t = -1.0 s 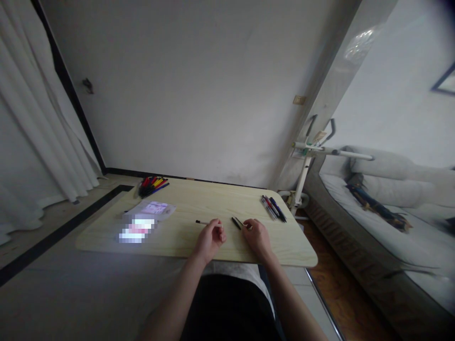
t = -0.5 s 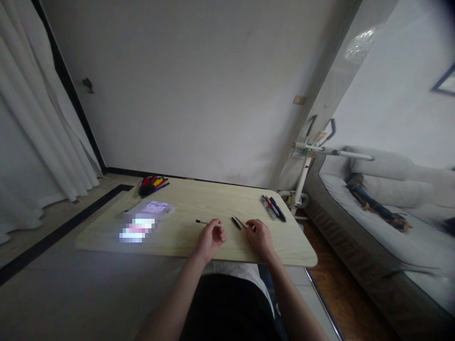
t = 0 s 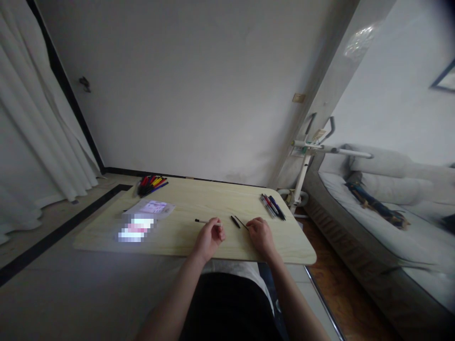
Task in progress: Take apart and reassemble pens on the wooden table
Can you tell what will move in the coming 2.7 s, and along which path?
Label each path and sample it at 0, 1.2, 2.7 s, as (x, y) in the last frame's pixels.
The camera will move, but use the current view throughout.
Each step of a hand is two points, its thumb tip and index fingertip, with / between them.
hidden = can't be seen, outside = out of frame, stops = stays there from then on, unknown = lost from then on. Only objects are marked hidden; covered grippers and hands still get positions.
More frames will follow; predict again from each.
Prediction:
right hand: (253, 227)/(247, 227) (246, 225)/(240, 224) (234, 222)/(237, 216)

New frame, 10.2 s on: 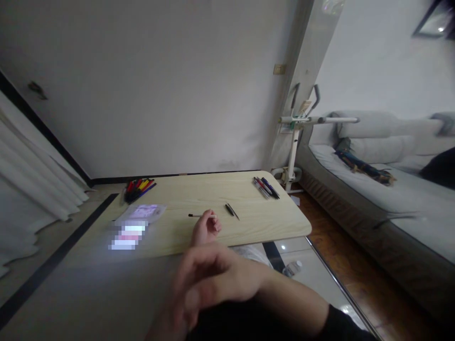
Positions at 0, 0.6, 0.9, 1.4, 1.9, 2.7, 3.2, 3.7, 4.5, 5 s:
white pen barrel with black end: (200, 216) (202, 217) (201, 217) (203, 215) (209, 213) stops
left hand: (212, 212)/(213, 218) (214, 212)/(213, 217) (215, 213)/(213, 217) (215, 213)/(214, 216) (215, 212)/(214, 212) (206, 211)/(197, 204) (202, 212)/(197, 206) (205, 213)/(200, 208) (203, 213)/(197, 208) (201, 212)/(195, 209)
right hand: (182, 331)/(166, 326) (217, 220)/(218, 215) (215, 220)/(216, 216) (218, 219)/(218, 220) (222, 216)/(223, 218) stops

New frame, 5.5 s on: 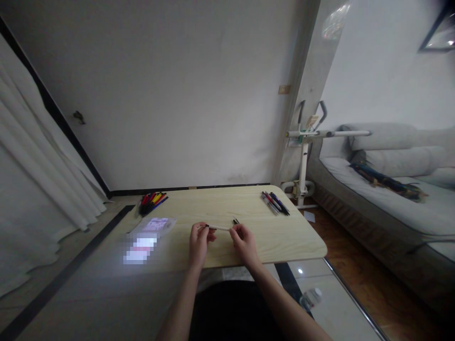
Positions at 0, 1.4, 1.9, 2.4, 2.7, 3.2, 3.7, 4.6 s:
left hand: (209, 227)/(206, 224) (209, 227)/(207, 226) (209, 227)/(206, 225) (211, 227)/(205, 223) (212, 226)/(207, 223) (213, 227)/(213, 227) stops
right hand: (232, 229)/(232, 233) (229, 232)/(230, 232) (228, 233)/(230, 231) (227, 235)/(228, 234) stops

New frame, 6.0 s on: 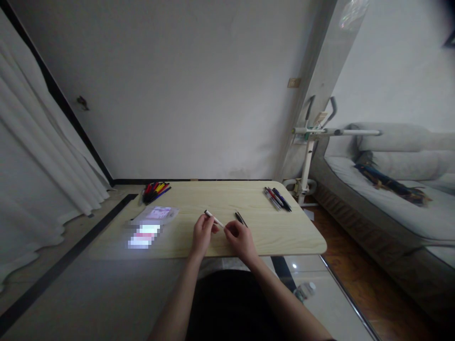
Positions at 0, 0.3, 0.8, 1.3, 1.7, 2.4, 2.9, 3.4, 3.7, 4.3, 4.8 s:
white pen barrel with black end: (215, 220) (216, 220) (215, 220) (215, 219) (215, 220) (216, 220) (216, 220) (216, 220) (217, 220) (217, 222) (223, 226)
left hand: (214, 218)/(214, 221) (214, 218)/(214, 221) (215, 218)/(214, 221) (215, 218)/(215, 222) (215, 218)/(215, 222) (216, 219)/(215, 223) (216, 218)/(216, 223) (217, 219)/(216, 222) (218, 219)/(217, 223) (218, 219)/(213, 210) (225, 223)/(220, 213)
right hand: (227, 230)/(225, 230) (228, 231)/(226, 230) (229, 231)/(226, 231) (241, 221)/(238, 221) (242, 220)/(241, 220) (240, 222)/(237, 223) (240, 223)/(237, 223) (239, 223)/(238, 224) (243, 217)/(242, 218) stops

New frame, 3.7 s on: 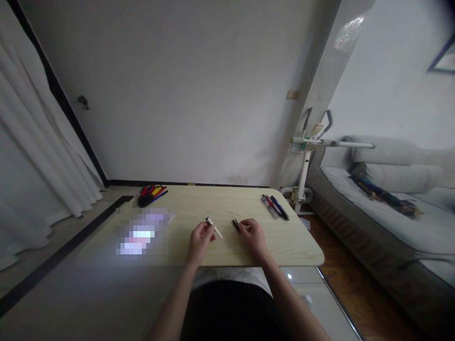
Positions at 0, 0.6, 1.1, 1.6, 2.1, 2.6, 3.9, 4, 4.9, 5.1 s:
white pen barrel with black end: (214, 227) (215, 229) (220, 234) (225, 235) stops
left hand: (215, 226)/(214, 230) (215, 226)/(210, 216) (222, 231)/(217, 220) (227, 233)/(224, 222) (223, 233)/(226, 226) (226, 238)/(224, 233) (225, 239)/(226, 236) stops
right hand: (241, 224)/(239, 226) (241, 226)/(239, 227) (241, 226)/(239, 227) (241, 226)/(239, 227) (241, 225)/(239, 227) (249, 236)/(246, 235) (244, 240)/(240, 239) (244, 241)/(240, 239) (245, 242)/(241, 241) (245, 242)/(242, 242)

